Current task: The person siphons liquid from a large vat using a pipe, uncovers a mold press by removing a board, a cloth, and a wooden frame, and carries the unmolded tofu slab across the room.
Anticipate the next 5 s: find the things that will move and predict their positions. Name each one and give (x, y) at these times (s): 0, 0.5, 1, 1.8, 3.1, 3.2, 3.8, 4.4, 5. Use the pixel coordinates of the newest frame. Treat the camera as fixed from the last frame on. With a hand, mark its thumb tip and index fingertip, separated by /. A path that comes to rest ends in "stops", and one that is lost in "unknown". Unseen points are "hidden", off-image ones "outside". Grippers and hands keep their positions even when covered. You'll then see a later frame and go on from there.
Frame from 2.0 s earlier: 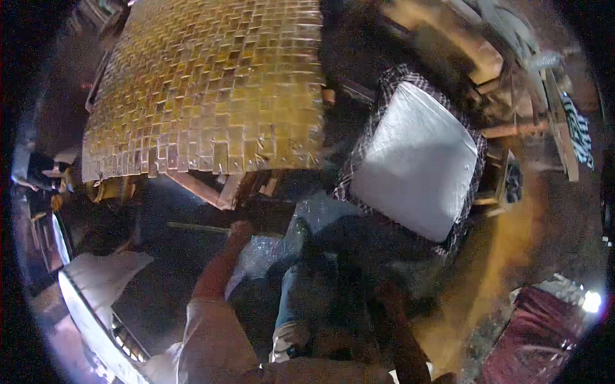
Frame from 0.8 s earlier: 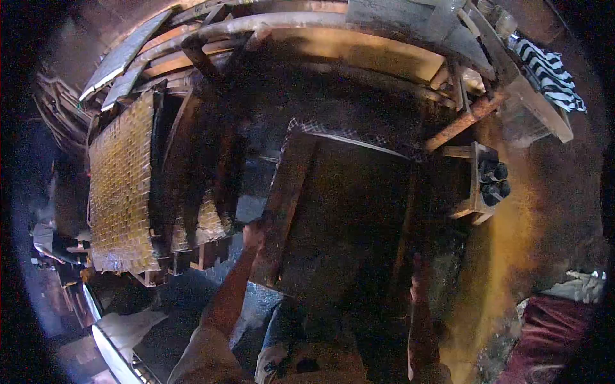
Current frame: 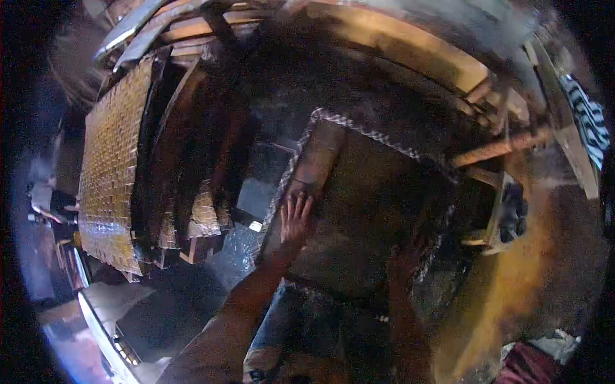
flat dark wooden board: (357, 213) (363, 230) (363, 230) (363, 230) (387, 247) (386, 249) (417, 236) hidden hidden
dark plaid cloth: (360, 130) (265, 151) (271, 188) (297, 189) (362, 238) (360, 241) (446, 336) (263, 298) (270, 314)
wooden mold frame with grid bottom: hidden hidden hidden (346, 230) (346, 230) (346, 230) (467, 282) (311, 222) (312, 258)
left hand: (314, 223)/(309, 197) (274, 224)/(261, 211) (270, 268)/(269, 264) (288, 234)/(271, 219) (425, 303)/(425, 282) (422, 308)/(425, 287) (399, 344)/(394, 305) (268, 302)/(275, 298) (272, 271)/(257, 260)
right hand: (405, 242)/(415, 238) (352, 166)/(357, 154) (298, 121)/(299, 116) (415, 236)/(420, 234) (421, 321)/(418, 321) (423, 323)/(419, 322) outside/(439, 378) (254, 309)/(249, 293) (367, 306)/(377, 295)

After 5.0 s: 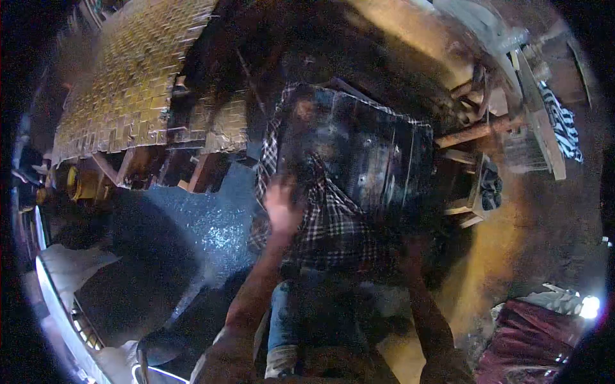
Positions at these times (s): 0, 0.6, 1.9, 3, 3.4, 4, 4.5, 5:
dark plaid cloth: (327, 226) (254, 249) hidden hidden hidden (327, 189) stops
wooden mold frame with grid bottom: (351, 173) (351, 173) (345, 164) (361, 161) (503, 78) hidden hidden (67, 53)
left hand: (296, 201)/(285, 182) (228, 239)/(219, 236) (271, 178)/(272, 177) (264, 199)/(262, 198) (185, 197)/(222, 197) unknown
right hand: (393, 246)/(401, 234) (348, 284)/(346, 282) (425, 201)/(430, 199) (462, 210)/(463, 207) unknown

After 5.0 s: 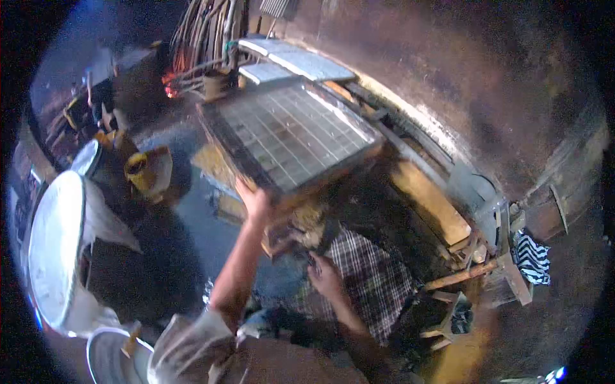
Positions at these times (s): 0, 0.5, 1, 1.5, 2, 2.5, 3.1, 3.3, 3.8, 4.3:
dark plaid cloth: (363, 283) (363, 283) (363, 283) (357, 283) (351, 283) (416, 309) (444, 317) (428, 301) hidden hidden
wooden mold frame with grid bottom: (290, 137) (316, 169) stops
white square tofu slab: hidden hidden hidden hidden (328, 275) (328, 275) (328, 275) (328, 275) (331, 306) (332, 305)
left hand: (268, 187)/(243, 174) (236, 210)/(232, 199) (290, 297)/(290, 297) (281, 299)/(279, 298) (295, 307)/(290, 302) (398, 365)/(404, 361) (430, 371)/(428, 373) (405, 344)/(402, 342) (331, 263)/(323, 255) (338, 267)/(332, 261)
right hand: (309, 266)/(312, 250) (339, 289)/(339, 282) (346, 247)/(345, 243) (342, 223)/(341, 219) (381, 222)/(380, 216) (474, 275)/(478, 270) (492, 301)/(493, 297) (444, 300)/(445, 298) (394, 319)/(393, 321) (395, 309)/(394, 310)

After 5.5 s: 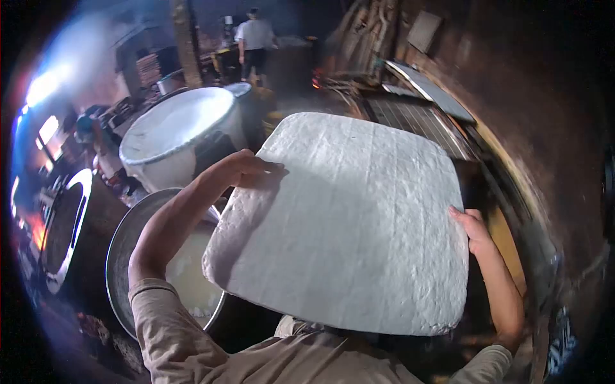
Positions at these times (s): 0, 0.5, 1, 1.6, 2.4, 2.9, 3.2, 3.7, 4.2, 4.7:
white square tofu slab: (346, 221) (286, 181) (283, 157) (321, 114) (343, 102) (311, 103) (318, 110) stops
left hand: (284, 163)/(277, 172) (209, 136)/(202, 149) (218, 112)/(212, 122) (286, 66)/(283, 71) (328, 63)/(324, 67) (307, 68)/(304, 73) (311, 75)/(308, 76) (320, 72)/(311, 81) (323, 73)/(314, 80) (327, 72)/(317, 80)
right hand: (452, 209)/(448, 217) (344, 124)/(346, 134) (327, 94)/(330, 101) (351, 65)/(352, 69) (375, 59)/(375, 62) (342, 59)/(343, 61) (346, 64)/(348, 67) (353, 68)/(354, 70) stops

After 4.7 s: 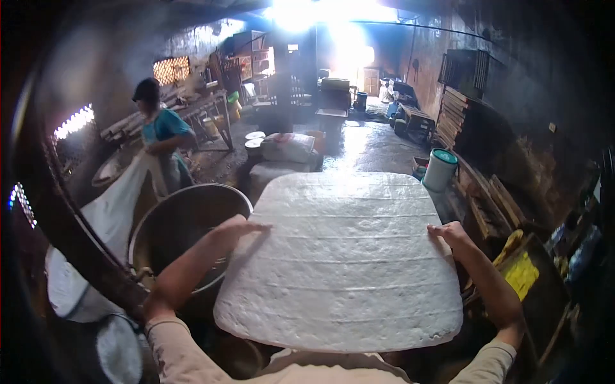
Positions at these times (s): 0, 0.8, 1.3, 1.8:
white square tofu slab: (341, 259) (364, 178) (364, 164) (358, 140)
left hand: (278, 231)/(262, 235) (320, 161)/(315, 164) (322, 153)/(319, 154) (332, 130)/(324, 136)
right hand: (429, 228)/(432, 238) (418, 166)/(421, 175) (410, 151)/(412, 159) (390, 132)/(392, 136)

